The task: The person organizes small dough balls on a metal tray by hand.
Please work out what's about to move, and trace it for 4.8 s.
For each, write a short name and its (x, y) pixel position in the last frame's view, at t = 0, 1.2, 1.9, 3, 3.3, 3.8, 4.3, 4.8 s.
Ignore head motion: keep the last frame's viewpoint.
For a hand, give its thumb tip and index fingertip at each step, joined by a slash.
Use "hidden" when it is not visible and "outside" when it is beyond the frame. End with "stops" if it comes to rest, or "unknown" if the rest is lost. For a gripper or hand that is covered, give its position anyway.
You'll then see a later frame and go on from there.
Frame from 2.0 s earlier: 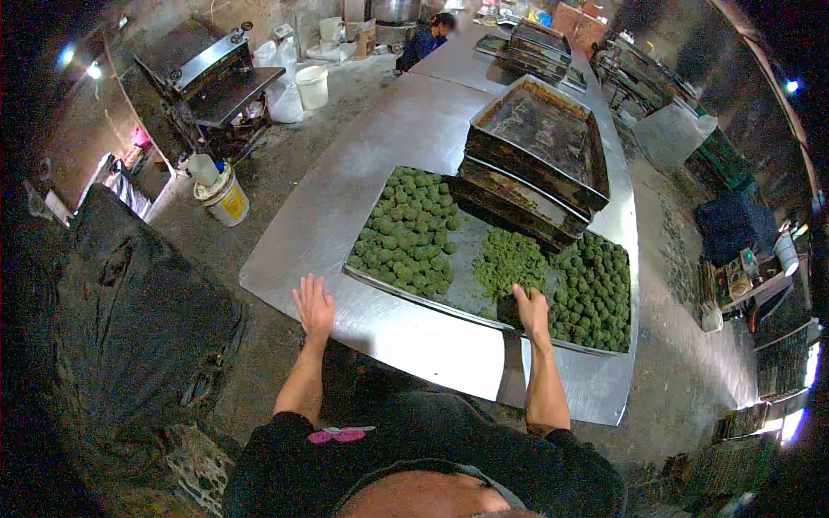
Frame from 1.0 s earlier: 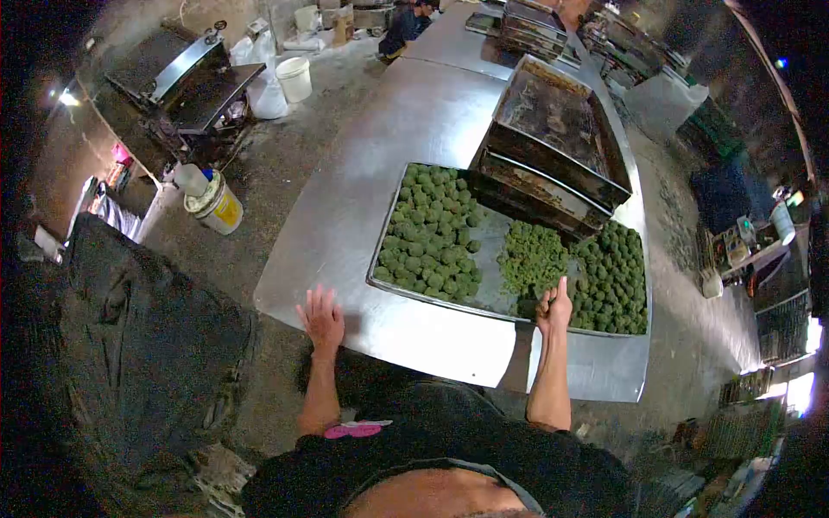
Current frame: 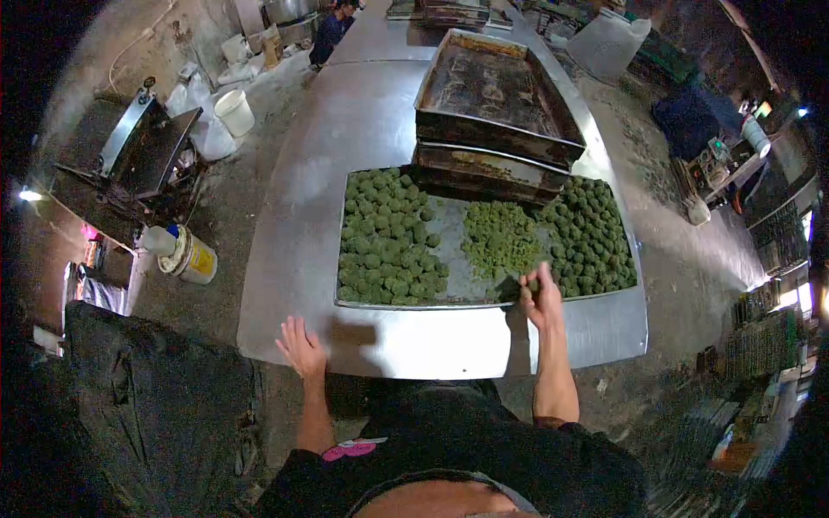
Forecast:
left hand: (309, 334)/(299, 318) (305, 335)/(294, 322) (306, 333)/(296, 319) outside outside (326, 324)/(315, 302) (314, 332)/(294, 321) (312, 329)/(294, 318)
right hand: (545, 264)/(531, 275) (505, 271)/(516, 272) (513, 271)/(520, 274) (546, 250)/(535, 265) (537, 253)/(532, 260) (550, 249)/(544, 269) (552, 242)/(544, 260) (540, 248)/(529, 260)

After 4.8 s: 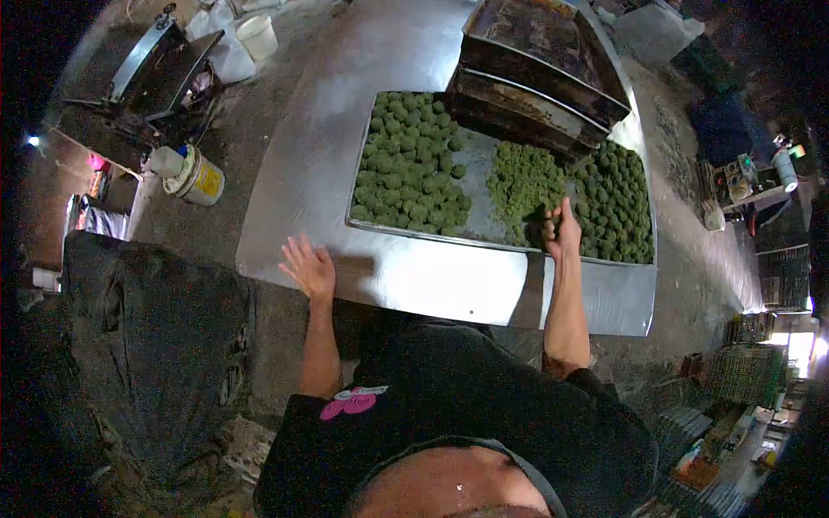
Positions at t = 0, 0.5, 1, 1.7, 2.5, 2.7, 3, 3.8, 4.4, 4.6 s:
green dough ball: (554, 224) hidden hidden hidden (565, 211) (557, 218) (546, 212) hidden hidden hidden
right hand: (570, 199)/(557, 209) (520, 188)/(518, 177) (528, 219)/(534, 220) (543, 201)/(550, 211) (579, 201)/(570, 195) (573, 197)/(560, 209) (553, 192)/(547, 192) (486, 211)/(492, 193) (546, 241)/(547, 233) (539, 239)/(541, 231)

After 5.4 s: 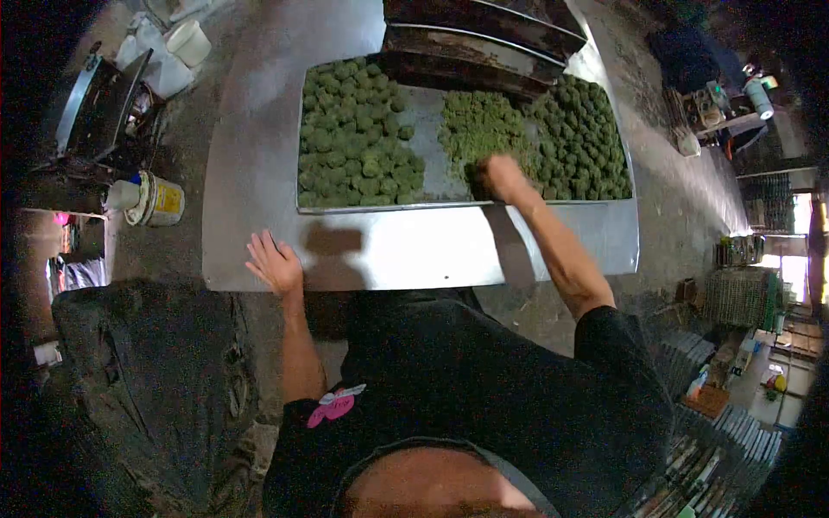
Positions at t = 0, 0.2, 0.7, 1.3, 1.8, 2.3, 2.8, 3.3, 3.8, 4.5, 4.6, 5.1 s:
green dough ball: hidden (475, 164) (516, 151) (518, 155) (506, 161) (508, 158) (501, 158) hidden hidden hidden hidden hidden
right hand: (487, 170)/(491, 169) (475, 166)/(474, 161) (528, 131)/(515, 135) (526, 137)/(516, 135) (520, 142)/(511, 149) (517, 135)/(509, 151) (505, 134)/(503, 153) (412, 160)/(418, 168) (466, 158)/(465, 154) (465, 153)/(466, 158) (488, 135)/(484, 139) (497, 137)/(501, 153)

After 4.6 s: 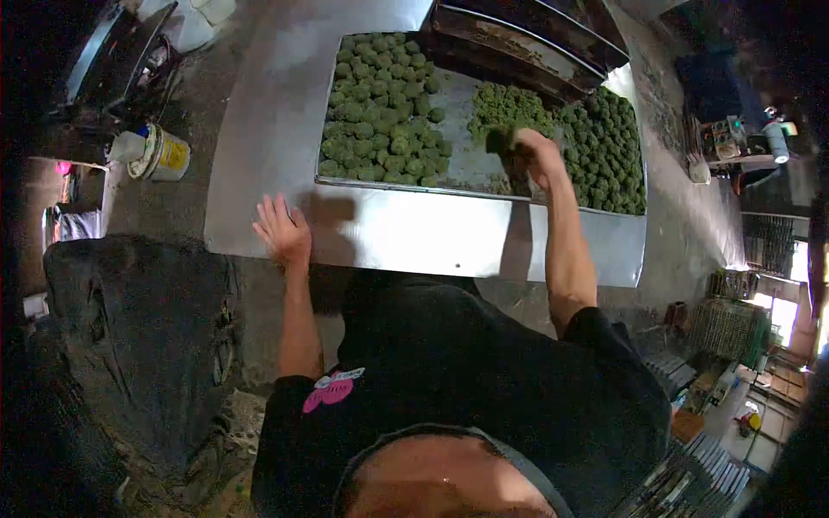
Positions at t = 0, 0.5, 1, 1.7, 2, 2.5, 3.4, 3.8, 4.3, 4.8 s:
green dough ball: (521, 150) hidden hidden (526, 156) (538, 158) (540, 159) (510, 144) hidden hidden hidden
right hand: (521, 131)/(516, 135) (529, 135)/(529, 151) (486, 162)/(483, 158) (540, 130)/(530, 139) (547, 135)/(538, 148) (557, 132)/(547, 148) (517, 124)/(502, 133) (462, 114)/(463, 118) (546, 175)/(554, 179) (493, 183)/(494, 178)

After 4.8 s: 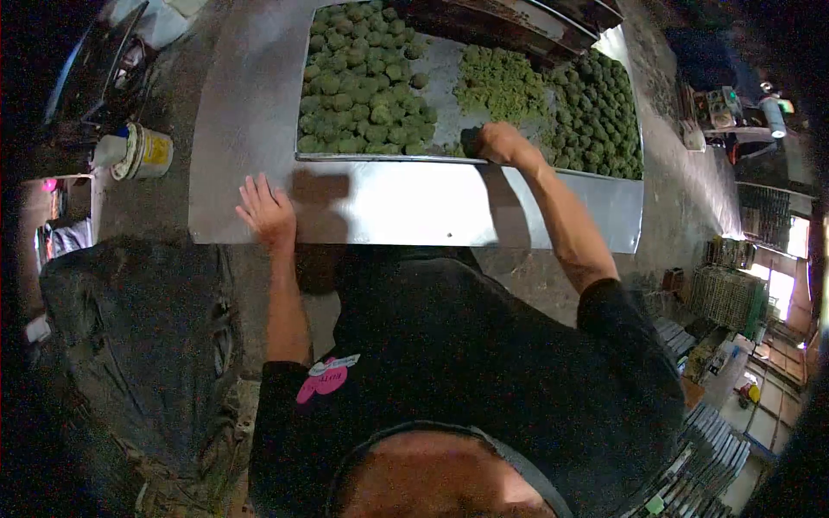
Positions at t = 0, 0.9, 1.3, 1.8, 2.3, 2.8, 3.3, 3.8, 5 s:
green dough ball: hidden hidden (517, 112) (495, 122) (473, 132) (450, 143) (549, 121) (548, 131) (565, 140)
right hand: (482, 148)/(483, 143) (448, 144)/(445, 141) (524, 87)/(514, 90) (492, 129)/(484, 121) (474, 131)/(467, 127) (457, 146)/(444, 144) (552, 103)/(542, 103) (556, 109)/(549, 112) (579, 112)/(566, 122)

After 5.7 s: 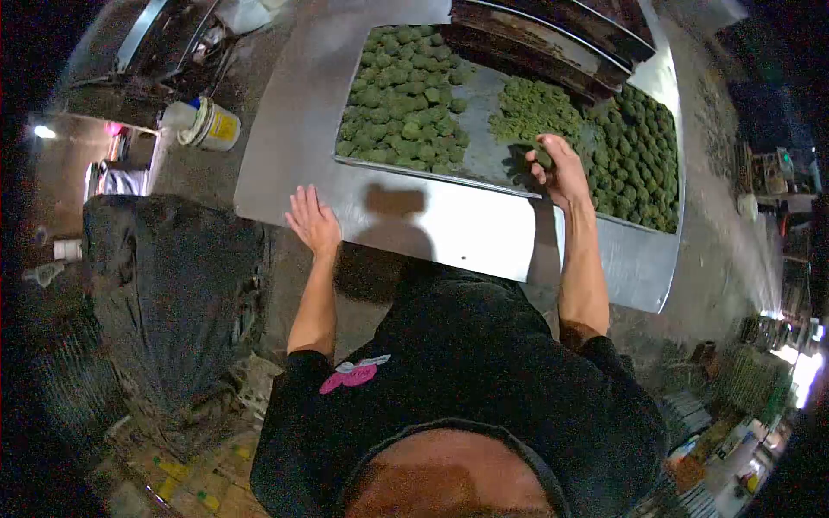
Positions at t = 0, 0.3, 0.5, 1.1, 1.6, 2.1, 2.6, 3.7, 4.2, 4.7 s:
green dough ball: hidden hidden hidden hidden hidden hidden hidden hidden (587, 179) (563, 166)
right hand: (554, 132)/(541, 143) (429, 120)/(434, 126) (447, 119)/(448, 108) (555, 166)/(558, 167) (550, 151)/(549, 149) (546, 148)/(555, 160) (558, 150)/(566, 161) (595, 149)/(579, 166) (603, 158)/(590, 167) (569, 139)/(555, 154)

